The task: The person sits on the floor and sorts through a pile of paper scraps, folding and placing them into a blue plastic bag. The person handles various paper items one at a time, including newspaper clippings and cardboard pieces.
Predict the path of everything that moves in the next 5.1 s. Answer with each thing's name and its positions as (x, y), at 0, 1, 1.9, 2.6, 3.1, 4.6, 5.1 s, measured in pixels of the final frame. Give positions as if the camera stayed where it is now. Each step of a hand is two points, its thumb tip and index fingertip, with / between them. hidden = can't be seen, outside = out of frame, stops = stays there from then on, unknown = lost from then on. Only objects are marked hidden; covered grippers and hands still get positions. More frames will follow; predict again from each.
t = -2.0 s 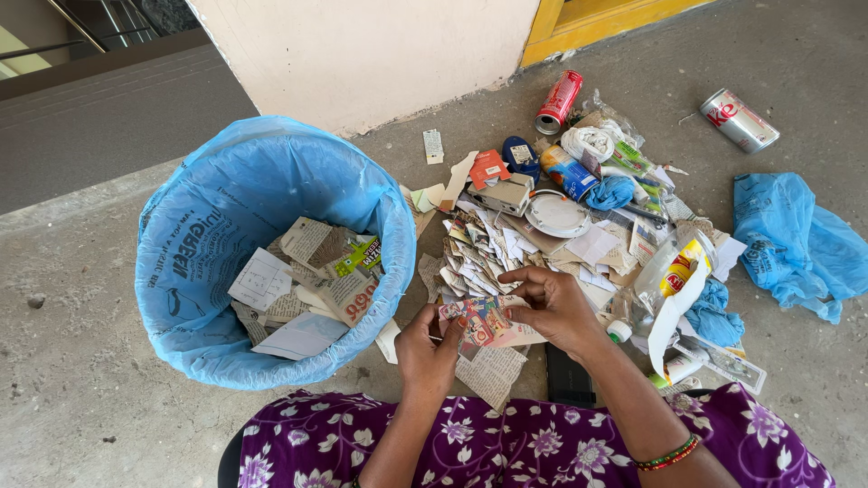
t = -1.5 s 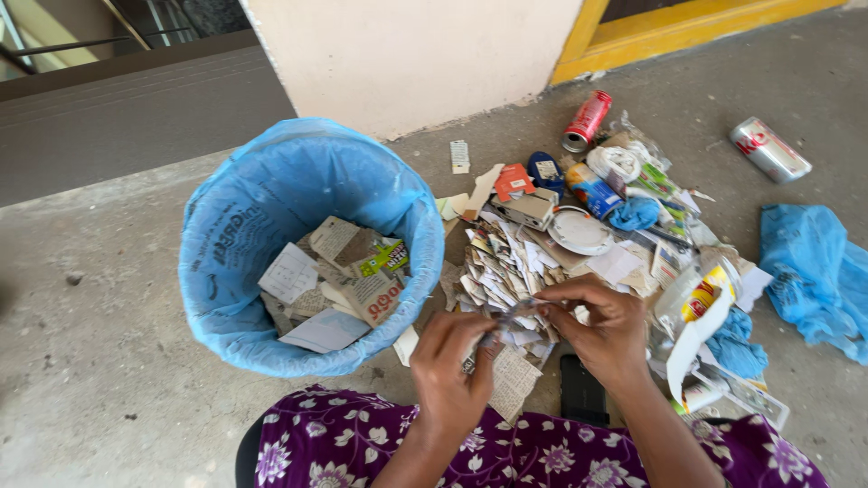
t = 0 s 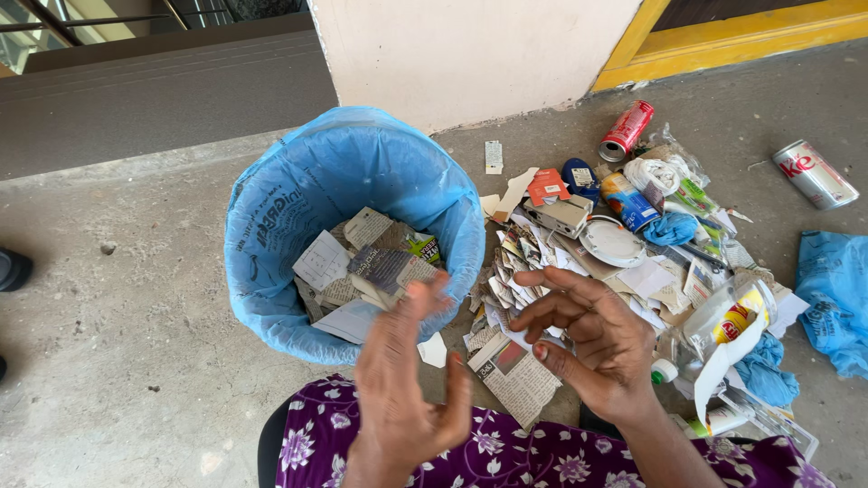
newspaper clipping with red headline and blue picture: (515, 375) (521, 383) (559, 354) (569, 358) (510, 306) (375, 249) (375, 249)
left hand: (450, 354)/(413, 286) (492, 378)/(491, 358) (521, 338)/(523, 330) (543, 342)/(533, 329) (485, 339)/(484, 318) (514, 374)/(534, 335) (497, 375)/(502, 350)
right hand: (535, 345)/(547, 269) (528, 372)/(527, 341) (572, 330)/(573, 320) (598, 337)/(588, 329) (542, 367)/(538, 319) (555, 348)/(552, 339) (523, 360)/(539, 358)

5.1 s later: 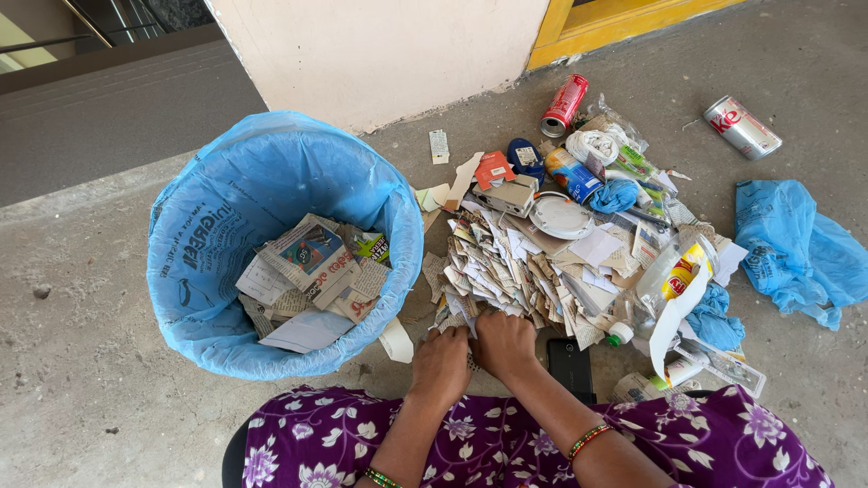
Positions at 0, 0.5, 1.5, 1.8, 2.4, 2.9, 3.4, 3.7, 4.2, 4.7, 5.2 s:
white lined paper scrap: (480, 335) (483, 331) (489, 317) (427, 309) (358, 289) stops
torn newspaper piece with black headline: hidden hidden hidden (467, 347) hidden hidden (491, 339) (489, 334) (486, 318) (506, 326) (519, 316)
left hand: (457, 364)/(459, 338) (469, 347)/(470, 314) (459, 347)/(471, 318) (387, 350)/(394, 324) (317, 352)/(302, 326) (489, 367)/(479, 318) (485, 358)/(477, 336) (491, 349)/(479, 336) (479, 346)/(476, 315) (500, 339)/(491, 316) (496, 336)/(488, 318)
right hand: (483, 345)/(498, 340) (510, 336)/(504, 331) (534, 307)/(525, 292) (480, 335)/(478, 314) (423, 369)/(405, 310) (522, 315)/(506, 291) (517, 356)/(511, 341) (511, 351)/(503, 325) (526, 329)/(508, 324) (528, 317)/(545, 317) (555, 297)/(554, 288)

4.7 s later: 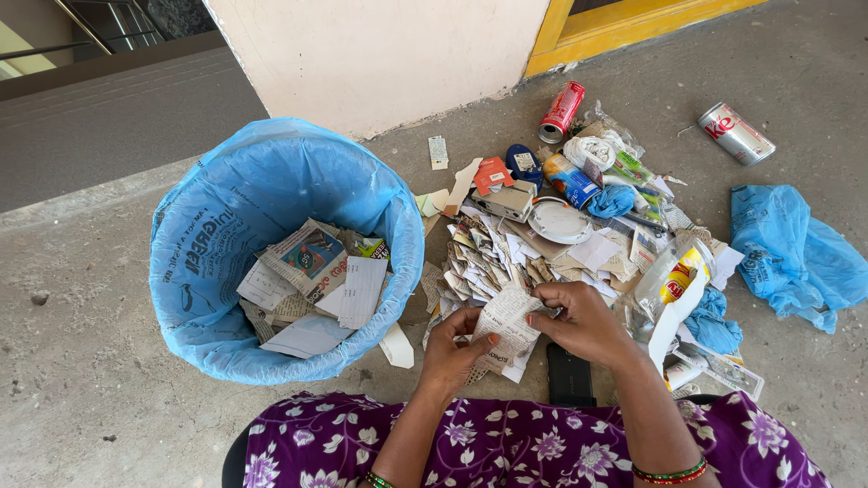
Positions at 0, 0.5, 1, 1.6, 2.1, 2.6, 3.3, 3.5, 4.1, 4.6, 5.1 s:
torn newspaper piece with black headline: (506, 327) (519, 316) (481, 324) (366, 309) (358, 291) (367, 293) (318, 276) stops
left hand: (500, 340)/(491, 317) (496, 335)/(488, 318) (412, 343)/(410, 338) (311, 323)/(298, 304) (336, 318)/(318, 296) (413, 324)/(401, 312) (478, 343)/(482, 328) (475, 352)/(488, 335) (451, 363)/(450, 337) (456, 352)/(450, 313) (471, 330)/(465, 307)
right hand: (527, 317)/(544, 317) (554, 298)/(553, 289) (520, 326)/(518, 304) (391, 321)/(383, 290) (502, 312)/(490, 289) (517, 329)/(506, 314) (498, 337)/(487, 321) (498, 343)/(489, 336) (483, 336)/(488, 327) (489, 328)/(487, 323) (497, 318)/(498, 319)

